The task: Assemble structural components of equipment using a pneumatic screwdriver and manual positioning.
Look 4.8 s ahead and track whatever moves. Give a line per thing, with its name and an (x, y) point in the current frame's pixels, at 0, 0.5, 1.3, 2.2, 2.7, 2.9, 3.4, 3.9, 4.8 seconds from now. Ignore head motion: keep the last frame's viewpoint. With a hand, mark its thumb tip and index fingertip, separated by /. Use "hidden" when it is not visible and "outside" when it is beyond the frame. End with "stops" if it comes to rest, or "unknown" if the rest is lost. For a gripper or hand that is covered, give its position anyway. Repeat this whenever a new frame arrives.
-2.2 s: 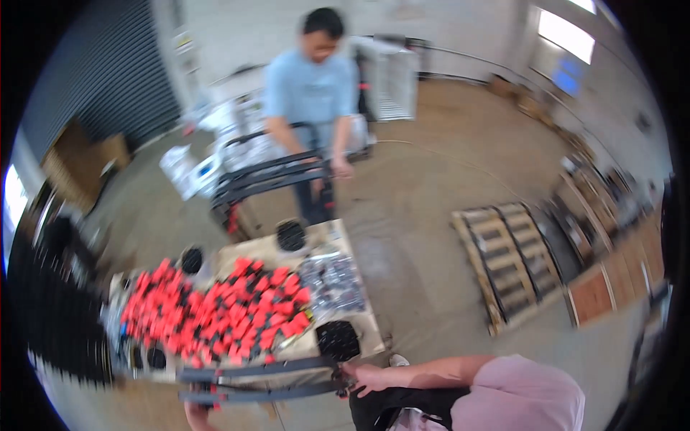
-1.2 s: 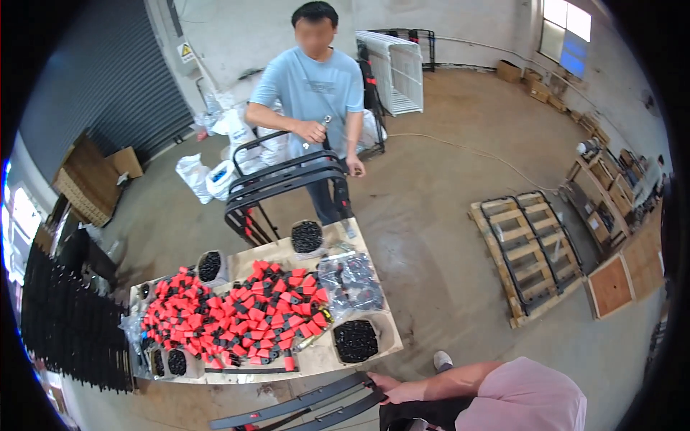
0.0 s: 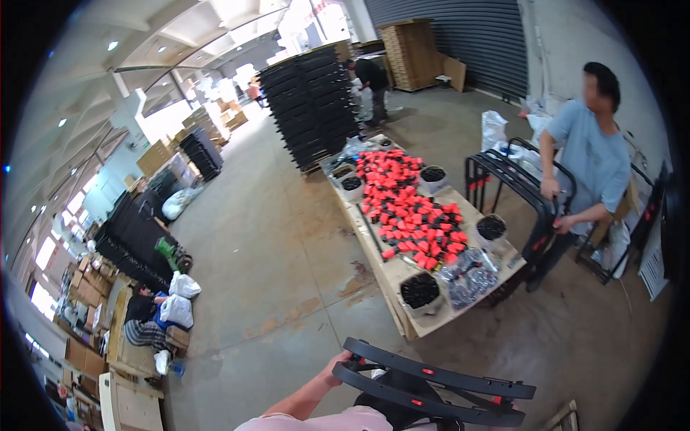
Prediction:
black metal frame with red clips: (423, 404) (469, 413) (514, 381) (616, 363) hidden hidden hidden hidden hidden
black metal frame with red clips: (437, 374) (502, 396) (526, 366) (618, 335) hidden hidden hidden hidden hidden
left hand: (354, 353)/(361, 357) (441, 348)/(448, 351) (506, 300)/(508, 306) (628, 291)/(625, 298) unknown
right hand: (458, 381)/(450, 384) (519, 380)/(509, 383) (575, 400)/(566, 400) unknown

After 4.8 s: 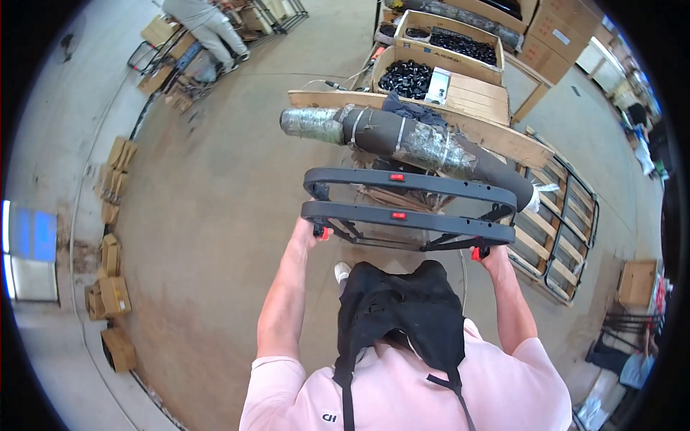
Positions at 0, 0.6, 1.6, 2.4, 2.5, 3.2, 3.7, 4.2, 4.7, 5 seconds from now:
black metal frame with red clips: (404, 219) (416, 188) (370, 250) (302, 239) (301, 236) (307, 181) (321, 134) (344, 45) (388, 1) (407, 5)
black metal frame with red clips: (404, 181) (431, 134) (421, 154) stops
left hand: (308, 202)/(323, 214) (319, 143)/(319, 144) (291, 191)/(288, 174) (249, 187)/(248, 178) (250, 182)/(249, 175) (253, 135)/(273, 126) (282, 57)/(287, 57) (336, 36)/(331, 41) outside/(368, 2) outside/(393, 0)
right hand: (491, 223)/(481, 226) (485, 207)/(480, 207) (364, 253)/(363, 256) (305, 226)/(303, 227) (301, 227)/(300, 226) (295, 190)/(297, 179) (276, 199)/(279, 190) (144, 93)/(158, 94) (309, 31)/(315, 34) (340, 28)/(345, 31)

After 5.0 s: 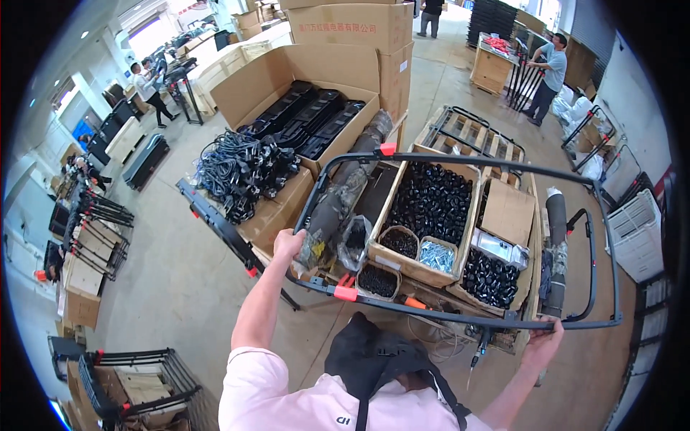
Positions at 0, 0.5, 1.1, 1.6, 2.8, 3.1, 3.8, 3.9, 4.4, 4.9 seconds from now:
black metal frame with red clips: (458, 237) (444, 266) (443, 265) (441, 274) stops
black pneumatic screwdriver with air hose: (484, 337) (484, 337) (484, 337) (487, 334) (569, 374) (568, 370) (565, 372) (567, 373) (580, 348) (590, 235)
left hand: (305, 230)/(301, 242) (303, 228)/(297, 224) (314, 217)/(306, 206) (458, 305)/(458, 302) (576, 365)/(572, 366) (572, 365)/(568, 365) (572, 367)/(567, 368) (573, 369)/(569, 369) (587, 342)/(582, 343) (596, 226)/(592, 229)
right hand: (560, 323)/(552, 321) (498, 343)/(496, 340) (482, 343)/(488, 344) (481, 345)/(486, 344) (558, 372)/(554, 380) (558, 371)/(552, 379) (551, 375)/(549, 378) (551, 377)/(550, 380) (567, 348)/(564, 351) (582, 237)/(580, 246)

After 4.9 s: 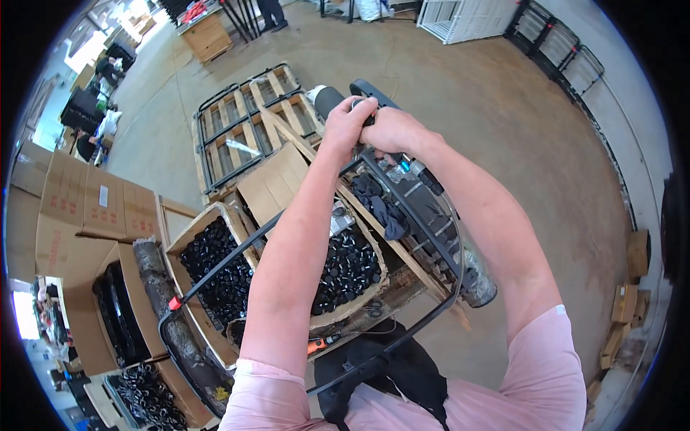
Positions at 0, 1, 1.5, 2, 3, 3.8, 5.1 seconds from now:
black pneumatic screwdriver with air hose: (375, 129) (368, 133) (366, 134) (382, 134) (220, 338) (220, 332) (219, 331)
left hand: (374, 101)/(376, 107) (365, 108)/(367, 113) (356, 115)/(344, 115) (311, 279)/(322, 274) (203, 327)/(215, 329) (205, 318)/(215, 319) (206, 315)/(209, 320)
right hand: (368, 141)/(379, 150) (365, 142)/(376, 152) (362, 147)/(366, 150) (373, 137)/(378, 141) (231, 350)/(215, 331) (227, 346)/(212, 323) (226, 344)/(216, 330)

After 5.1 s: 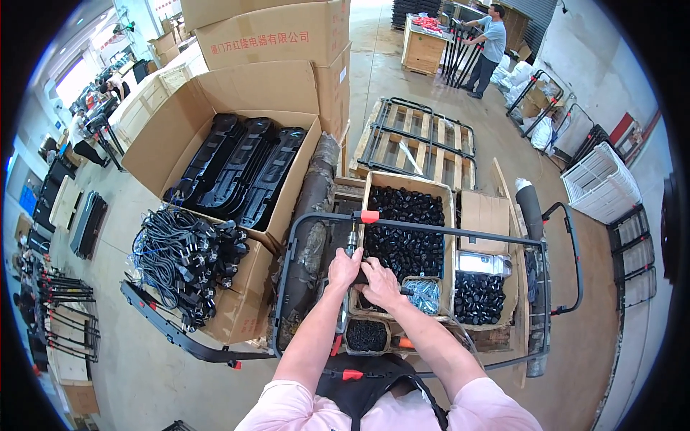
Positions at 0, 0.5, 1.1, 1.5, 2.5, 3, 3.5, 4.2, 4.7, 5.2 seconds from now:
black pneumatic screwdriver with air hose: (356, 272) (356, 274) (368, 275) (369, 274) (372, 268) (371, 266) (370, 266) (371, 272) (379, 322) (349, 412)
left hand: (361, 249)/(344, 254) (363, 257)/(340, 258) (374, 262)/(355, 261) (375, 260)/(355, 259) (376, 254)/(356, 250) (378, 250)/(356, 247) (377, 255)/(356, 251) (376, 258)/(355, 255) (385, 309)/(363, 305) (354, 403)/(341, 402)
right hand: (360, 287)/(364, 268) (361, 291)/(363, 271) (371, 295)/(381, 267) (372, 293)/(382, 265) (375, 286)/(384, 258) (375, 283)/(378, 260) (374, 288)/(377, 267) (373, 293)/(376, 273) (387, 347)/(392, 321) (363, 424)/(359, 407)

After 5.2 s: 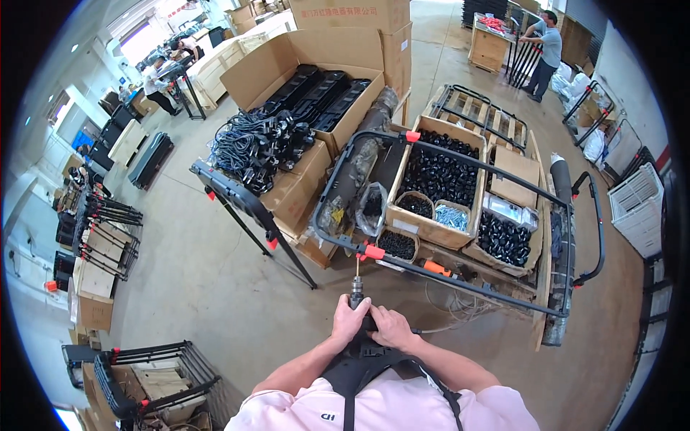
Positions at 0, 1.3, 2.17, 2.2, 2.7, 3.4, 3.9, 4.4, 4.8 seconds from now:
black pneumatic screwdriver with air hose: (361, 312) (354, 300) (353, 301) (352, 301) (353, 308) (362, 307) stops
left hand: (369, 299)/(357, 301) (363, 287)/(351, 290) (363, 289)/(353, 289) (362, 289)/(353, 289) (363, 297)/(354, 299) (371, 295)/(362, 296) stops
right hand: (371, 333)/(372, 307) (353, 321)/(367, 294) (352, 322)/(359, 305) (352, 323)/(359, 305) (353, 332)/(361, 312) (359, 329)/(374, 305) (363, 327)/(378, 298) (365, 324)/(372, 306) (365, 328)/(371, 311)

